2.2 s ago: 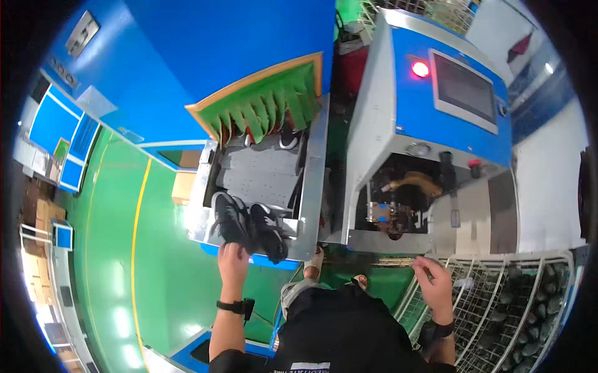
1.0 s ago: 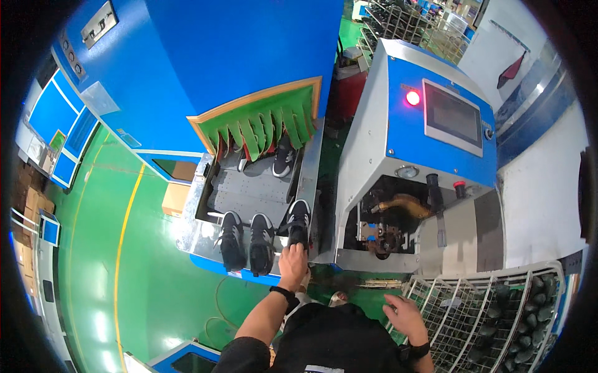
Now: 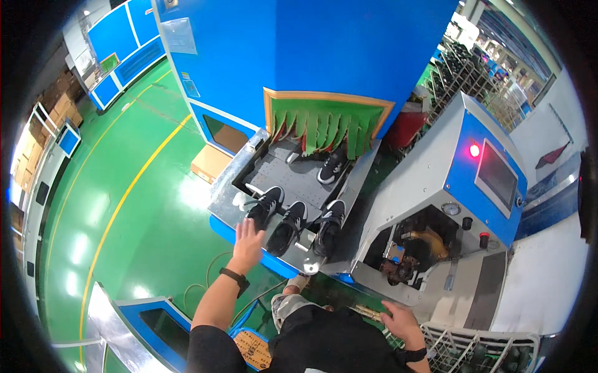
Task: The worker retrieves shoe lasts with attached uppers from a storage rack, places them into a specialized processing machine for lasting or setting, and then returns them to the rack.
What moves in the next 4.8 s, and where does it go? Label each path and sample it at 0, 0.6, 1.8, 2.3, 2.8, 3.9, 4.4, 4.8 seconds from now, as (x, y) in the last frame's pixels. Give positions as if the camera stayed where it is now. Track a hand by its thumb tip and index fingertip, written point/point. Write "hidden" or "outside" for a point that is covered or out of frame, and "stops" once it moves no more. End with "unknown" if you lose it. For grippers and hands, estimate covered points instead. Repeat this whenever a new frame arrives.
black sneaker with white logo: (264, 207) (228, 259) hidden hidden hidden hidden hidden hidden
black sneaker with white logo: (288, 228) (258, 259) hidden hidden hidden hidden hidden hidden
black sneaker with white logo: (328, 228) (328, 228) (331, 222) (234, 204) (227, 202) stops
black sneaker with white logo: (333, 167) (333, 167) (333, 167) (333, 167) (333, 167) (386, 266) (403, 306) (410, 279)
left hand: (260, 245)/(257, 233) (253, 285)/(248, 280) (330, 258)/(326, 245) (232, 231)/(228, 225) (295, 192)/(288, 180) (385, 260)/(372, 260) (378, 289)/(371, 299) (350, 273)/(348, 281)
right hand: (382, 316)/(384, 303) (379, 308)/(378, 298) (432, 194)/(454, 179) (436, 201)/(457, 191) (434, 215)/(458, 209) (396, 275)/(433, 249) (422, 300)/(439, 281) (420, 270)/(439, 249)

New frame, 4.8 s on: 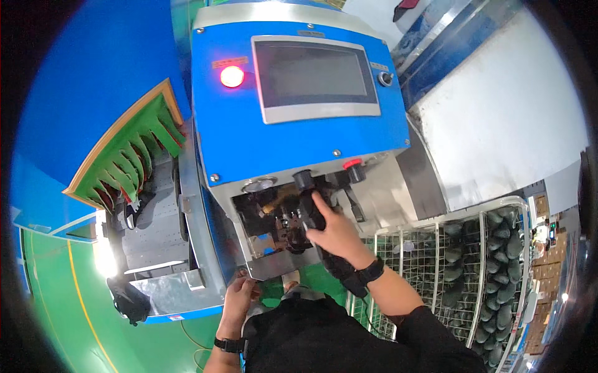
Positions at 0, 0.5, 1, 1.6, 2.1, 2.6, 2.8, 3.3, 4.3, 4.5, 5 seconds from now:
black sneaker with white logo: (320, 228) (321, 257) (332, 273) (319, 233) (314, 226) (319, 280) (296, 311) hidden hidden hidden (162, 267)
dark green shoe last: hidden hidden hidden hidden hidden (310, 238) (310, 238) (410, 290) outside outside hidden
left hand: (250, 279)/(257, 285) (276, 262)/(278, 265) (309, 301)/(300, 295) (260, 282)/(265, 286) (254, 278)/(260, 283) (298, 269)/(313, 291) (294, 292)/(299, 301) (305, 284)/(301, 281) (400, 326)/(383, 298) (385, 315)/(364, 293) (179, 295)/(170, 291)
right hand: (312, 232)/(318, 192) (326, 254)/(328, 223) (343, 264)/(337, 245) (308, 240)/(310, 203) (302, 231)/(312, 196) (323, 309)/(321, 284) (315, 293)/(328, 266) (381, 315)/(402, 287) outside outside (429, 286)/(426, 278)

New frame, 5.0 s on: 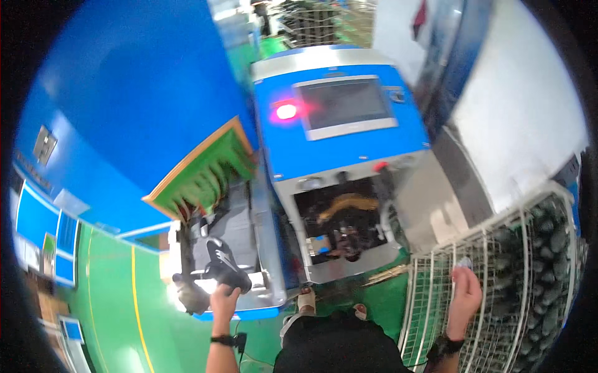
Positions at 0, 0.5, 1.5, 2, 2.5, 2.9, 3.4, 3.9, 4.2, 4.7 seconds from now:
black sneaker with white logo: (227, 266) (218, 282) (218, 282) (218, 282) (218, 282) (218, 282) (218, 282) hidden hidden hidden
black sneaker with white logo: (211, 222) (211, 222) (310, 282) (379, 279) (359, 237) (369, 235) (374, 264) hidden hidden hidden
dark green shoe last: hidden hidden (271, 269) (358, 257) (358, 247) (358, 239) (358, 230) (349, 246) (465, 298) hidden
left hand: (238, 292)/(231, 289) (212, 256)/(198, 250) (287, 296)/(283, 272) (342, 300)/(336, 306) (332, 271)/(334, 277) (329, 266)/(332, 272) (348, 261)/(361, 277) (321, 286)/(330, 295) (379, 285)/(374, 291) (448, 315)/(434, 314)
right hand: (465, 279)/(463, 272) (287, 182)/(295, 157) (297, 273)/(292, 250) (380, 264)/(379, 253) (353, 241)/(356, 209) (355, 231)/(363, 201) (369, 285)/(375, 260) (341, 258)/(346, 249) (444, 322)/(460, 305) unknown

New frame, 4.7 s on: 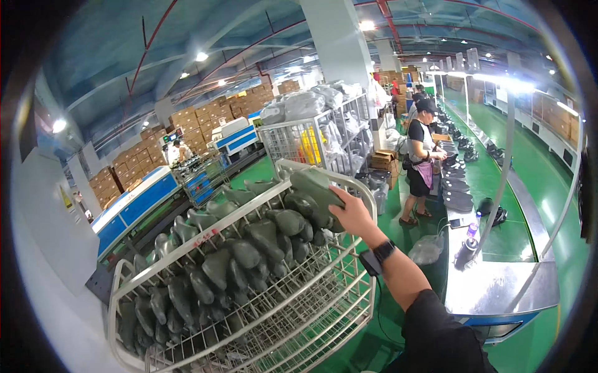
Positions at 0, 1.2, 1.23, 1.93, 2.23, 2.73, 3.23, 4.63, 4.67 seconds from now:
dark green shoe last: (306, 207) (306, 207) (306, 207) (306, 207) (306, 207) (310, 208) (290, 208) (301, 208) (301, 208)
right hand: (333, 208)/(332, 188) (337, 188)/(335, 181) (336, 186)/(335, 179) (324, 195)/(316, 180) (329, 197)/(329, 179) (316, 208)/(314, 191) (306, 205)/(306, 194) (328, 214)/(317, 196) (316, 227)/(302, 209)

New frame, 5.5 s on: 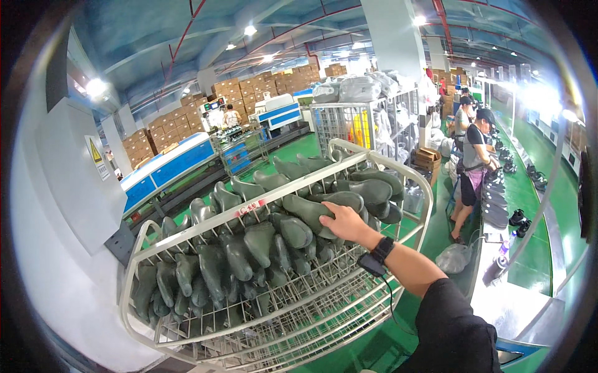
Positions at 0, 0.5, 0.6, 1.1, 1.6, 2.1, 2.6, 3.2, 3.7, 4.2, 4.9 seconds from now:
right hand: (322, 219)/(322, 203) (336, 231)/(336, 211) (330, 234)/(332, 216) outside outside unknown

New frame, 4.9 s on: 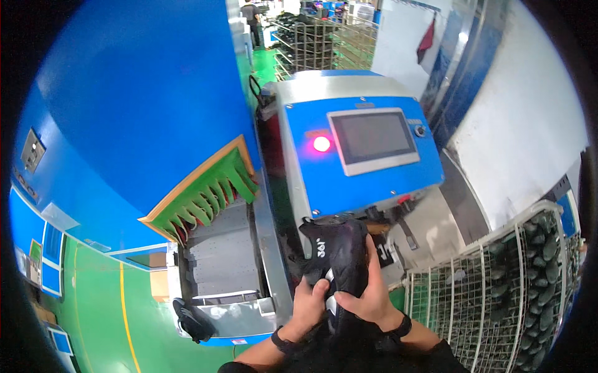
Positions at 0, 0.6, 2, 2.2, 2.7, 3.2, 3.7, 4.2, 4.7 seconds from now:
black sneaker with white logo: (338, 266) (400, 289) (378, 286) (371, 328) (335, 324) (401, 322) (421, 314) (320, 312) (232, 308)
dark green shoe last: hidden hidden hidden (371, 271) (378, 277) (457, 312) (484, 344) hidden hidden
left hand: (326, 280)/(318, 272) (348, 300)/(353, 307) (355, 289)/(364, 302) (359, 301)/(371, 324) (323, 320)/(316, 323) (391, 327)/(390, 315) (420, 315)/(415, 307) (294, 330)/(288, 312) (240, 325)/(228, 323)
right hand: (339, 295)/(372, 236) (406, 282)/(407, 259) (375, 307)/(382, 282) (379, 339)/(382, 312) (383, 298)/(389, 278) (444, 333)/(459, 324) (483, 345)/(489, 346) (494, 304)/(497, 304) (333, 227)/(342, 198)

